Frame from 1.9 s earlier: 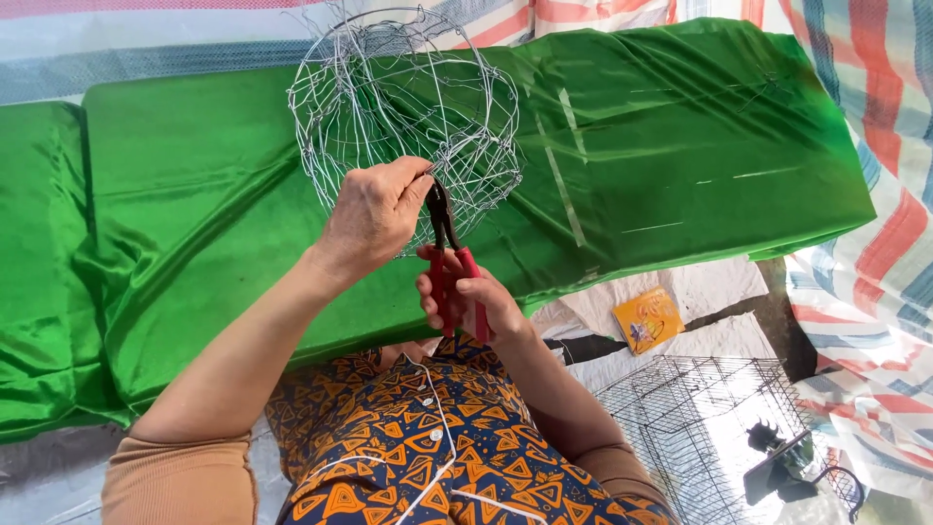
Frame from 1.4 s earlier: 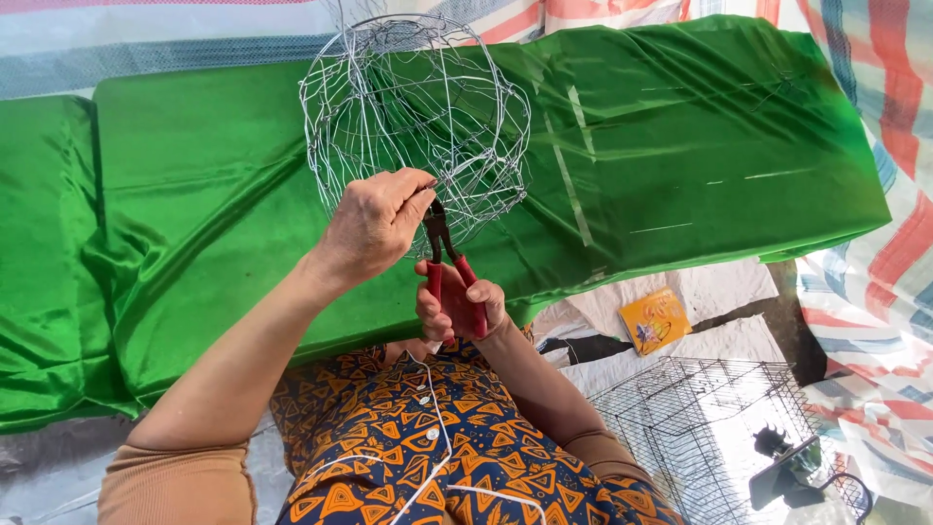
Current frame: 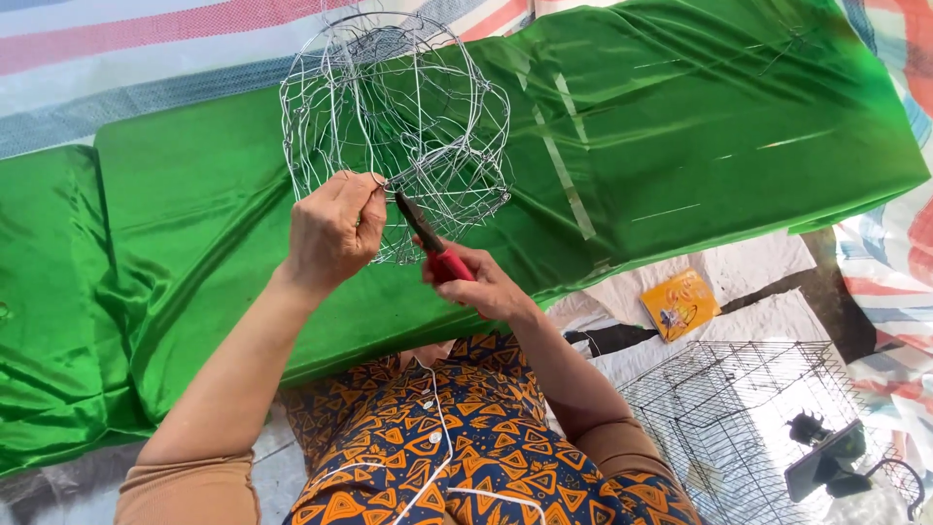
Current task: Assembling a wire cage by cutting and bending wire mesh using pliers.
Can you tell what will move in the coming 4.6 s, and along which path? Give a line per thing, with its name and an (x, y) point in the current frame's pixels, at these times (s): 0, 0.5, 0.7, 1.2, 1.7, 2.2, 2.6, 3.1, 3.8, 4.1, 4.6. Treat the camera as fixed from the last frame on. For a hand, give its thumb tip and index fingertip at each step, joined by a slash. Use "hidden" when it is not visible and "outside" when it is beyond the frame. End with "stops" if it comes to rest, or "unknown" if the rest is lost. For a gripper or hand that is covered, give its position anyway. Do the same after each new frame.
silver wire cage frame: (395, 136) (398, 130) (396, 130) (400, 131) (391, 133) (380, 140) (387, 143) (389, 140) (382, 143) (379, 143) (348, 113)
red-handled pliers: (436, 248) (441, 244) (442, 240) (442, 256) (468, 190) (443, 199) (460, 205) (464, 206) (451, 232) (467, 239) (451, 219)
left hand: (380, 192)/(385, 187) (378, 189)/(368, 166) (399, 193)/(393, 160) (402, 194)/(392, 181) (400, 189)/(379, 176) (390, 189)/(368, 198) (400, 218)/(380, 205) (390, 204)/(387, 198) (376, 224)/(369, 176) (393, 235)/(384, 214) (372, 214)/(365, 204)
right hand: (437, 289)/(419, 267) (442, 284)/(414, 245) (449, 277)/(431, 224) (452, 301)/(426, 244) (456, 220)/(463, 185) (427, 225)/(435, 191) (431, 234)/(439, 204) (431, 235)/(438, 208) (414, 253)/(424, 225) (422, 256)/(429, 240) (416, 234)/(421, 217)

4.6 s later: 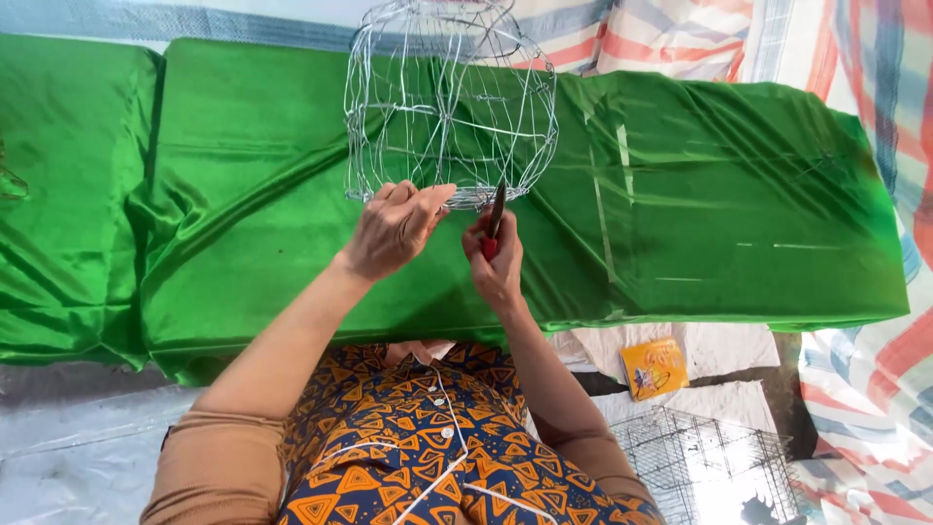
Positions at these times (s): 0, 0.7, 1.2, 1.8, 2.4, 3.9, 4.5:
silver wire cage frame: (450, 105) (469, 140) (463, 165) (448, 186) (337, 175) (372, 145) (368, 107)
red-handled pliers: (493, 230) (528, 241) (532, 244) stops
left hand: (445, 205)/(446, 194) (443, 237)/(470, 231) (438, 270)/(470, 262) (423, 301)/(421, 293) (356, 259)/(343, 259) (341, 212)/(336, 213) (344, 196)/(340, 190)
right hand: (468, 235)/(479, 221) (549, 244)/(556, 234) (482, 224)/(499, 222) (469, 249)/(472, 234) (342, 268)/(342, 262) (443, 106)/(437, 116) (347, 203)/(341, 185)

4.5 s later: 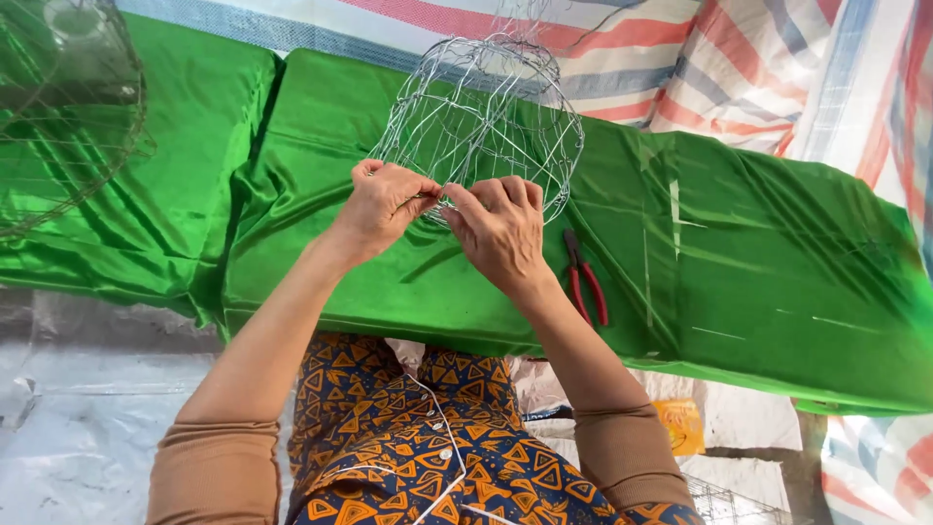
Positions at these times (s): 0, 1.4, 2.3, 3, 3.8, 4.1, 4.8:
silver wire cage frame: (480, 128) (476, 151) (472, 151) (459, 146) (454, 147) (455, 145) (464, 158)
left hand: (438, 201)/(434, 196) (431, 243)/(424, 234) (429, 241)/(419, 234) (423, 239)/(413, 223) (409, 217)/(411, 201) (453, 190)/(442, 179) (455, 204)/(443, 198)
right hand: (449, 205)/(447, 189) (500, 155)/(520, 115) (511, 164)/(508, 160) (467, 219)/(466, 214) (451, 244)/(448, 242) (454, 249)/(449, 253) (479, 255)/(479, 255)

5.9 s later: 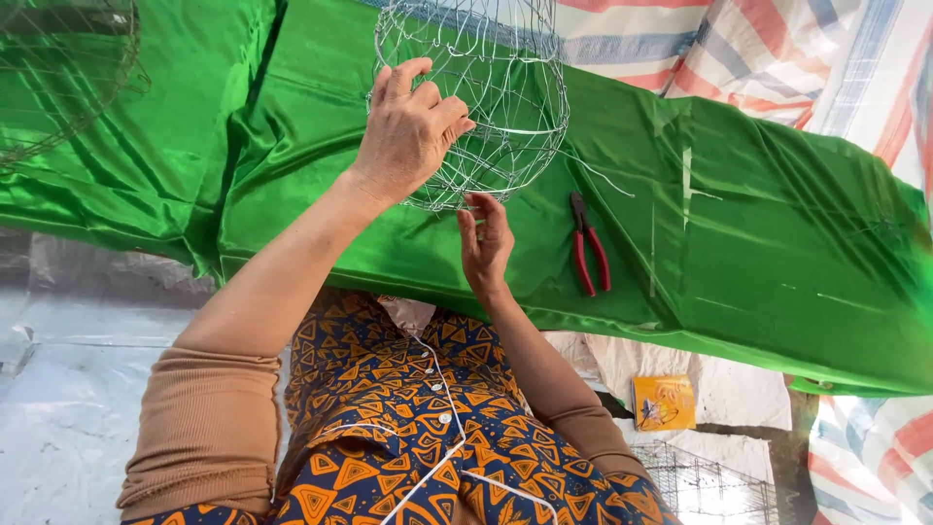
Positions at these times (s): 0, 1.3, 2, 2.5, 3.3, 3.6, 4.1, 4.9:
silver wire cage frame: (469, 95) (465, 76) (473, 73) (473, 73) (473, 75) (476, 75) (479, 78) (479, 82)
left hand: (474, 122)/(450, 123) (466, 118)/(443, 115) (474, 122)/(452, 119) (468, 126)/(452, 127) (464, 140)/(447, 138) (472, 142)/(455, 142) (467, 134)/(451, 130) (470, 156)/(462, 153)
right hand: (463, 212)/(474, 196) (446, 209)/(477, 167) (449, 192)/(479, 193) (460, 193)/(484, 178) (458, 171)/(515, 128) (465, 172)/(502, 158) (505, 160)/(504, 148) (496, 177)/(493, 169)

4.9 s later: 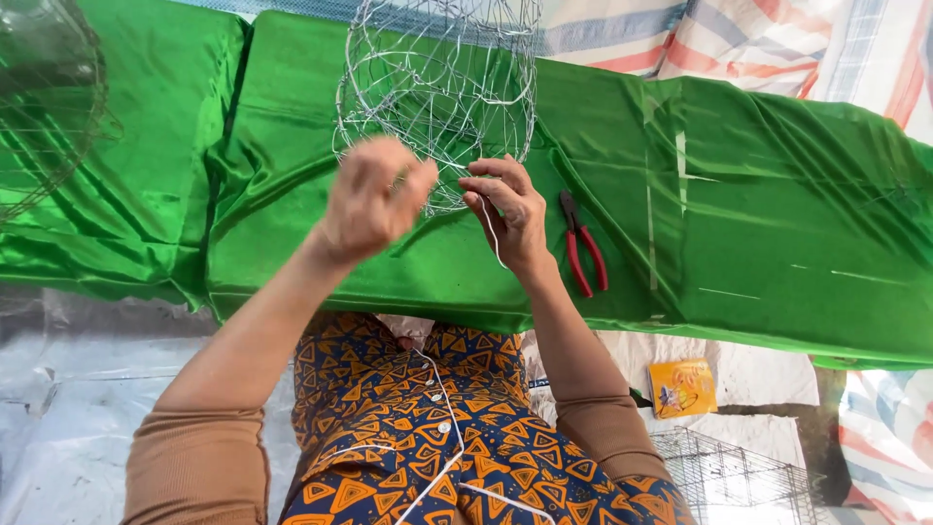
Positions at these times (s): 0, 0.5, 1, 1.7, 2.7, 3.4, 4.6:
silver wire cage frame: (437, 96) (438, 104) (434, 108) (431, 104) (426, 113) (433, 113) (445, 117)
left hand: (438, 172)/(429, 169) (431, 225)/(441, 197) (436, 216)/(444, 211) (449, 218)/(446, 210) (436, 217)/(443, 214) (432, 230)/(439, 230) (368, 322)/(367, 307)
right hand: (466, 191)/(462, 183) (465, 238)/(463, 225) (476, 221)/(454, 209) (460, 189)/(451, 209) (483, 174)/(464, 201) (525, 144)/(485, 191) (478, 162)/(467, 169)

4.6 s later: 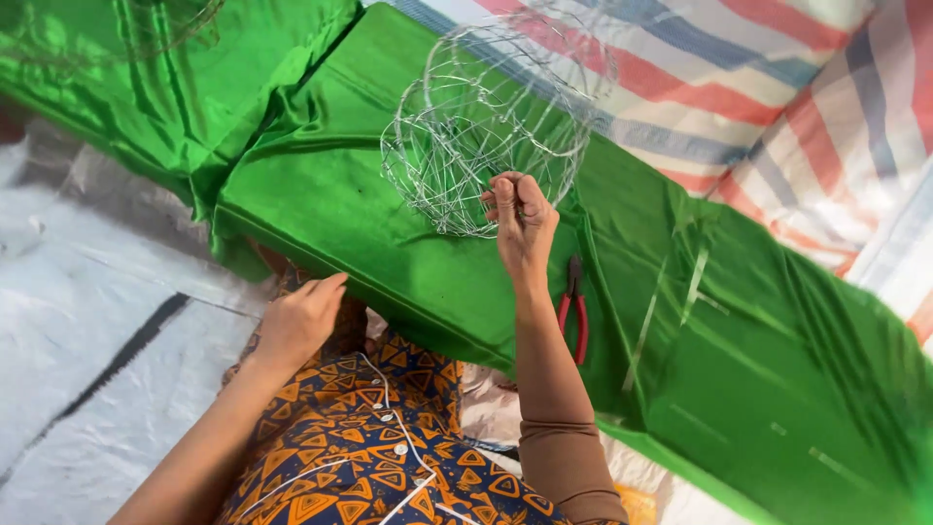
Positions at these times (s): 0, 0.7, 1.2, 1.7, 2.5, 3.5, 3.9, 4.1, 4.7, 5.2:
silver wire cage frame: (488, 128) (469, 126) (469, 102) (459, 73) (456, 110) (459, 117) (455, 115) (457, 116) (455, 123) (452, 131)
left hand: (341, 293)/(346, 279) (408, 241)/(415, 211) (421, 194)/(431, 184) (431, 170)/(426, 181) (428, 178)/(428, 204) (446, 173)/(449, 163) (445, 196)/(444, 177) (454, 207)/(448, 179) (447, 204)/(446, 188) (450, 219)/(437, 192)
right hand: (501, 179)/(490, 184) (482, 162)/(471, 174) (467, 151)/(459, 160) (453, 96)/(454, 103) (472, 108)/(483, 96) (478, 116)/(480, 137) (481, 105)/(479, 128) (478, 117)/(478, 113) (478, 122)/(503, 107) (515, 123)/(510, 127)

